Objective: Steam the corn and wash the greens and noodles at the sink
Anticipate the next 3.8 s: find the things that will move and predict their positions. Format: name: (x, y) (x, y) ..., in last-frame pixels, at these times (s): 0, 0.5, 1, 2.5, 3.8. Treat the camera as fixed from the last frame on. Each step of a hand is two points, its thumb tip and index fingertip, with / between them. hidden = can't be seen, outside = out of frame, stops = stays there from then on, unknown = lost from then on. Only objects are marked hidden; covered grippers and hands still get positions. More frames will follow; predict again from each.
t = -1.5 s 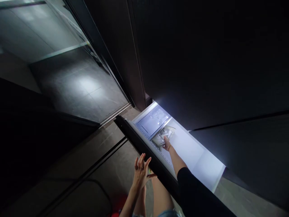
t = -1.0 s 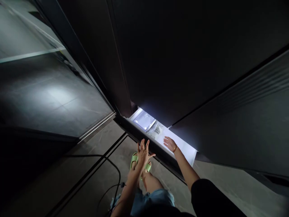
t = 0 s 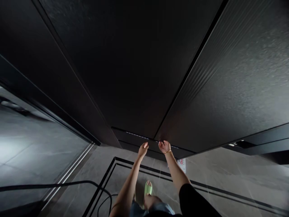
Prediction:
dark ribbed refrigerator door: (230, 84) (230, 84) outside outside outside
red plastic bag of greens: hidden hidden (209, 70) (207, 77) (209, 72)
left hand: (148, 146)/(149, 143) (159, 138)/(157, 132) (175, 179)/(172, 155) (210, 96)/(215, 84) (218, 91)/(220, 82)
right hand: (163, 141)/(164, 142) (161, 140)/(161, 141) (185, 192)/(192, 178) (221, 78)/(220, 70) (215, 90)/(213, 93)

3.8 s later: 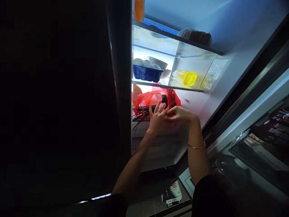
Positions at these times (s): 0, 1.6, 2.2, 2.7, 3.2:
red plastic bag of greens: (157, 102) (164, 105) (162, 105) (163, 105) (166, 102)
left hand: (171, 117)/(170, 108) (145, 86)/(153, 93) (152, 98)/(146, 94) (178, 108)/(180, 102) (175, 114)/(180, 108)
right hand: (166, 122)/(166, 122) (180, 102)/(190, 96) (191, 100)/(188, 101) unknown

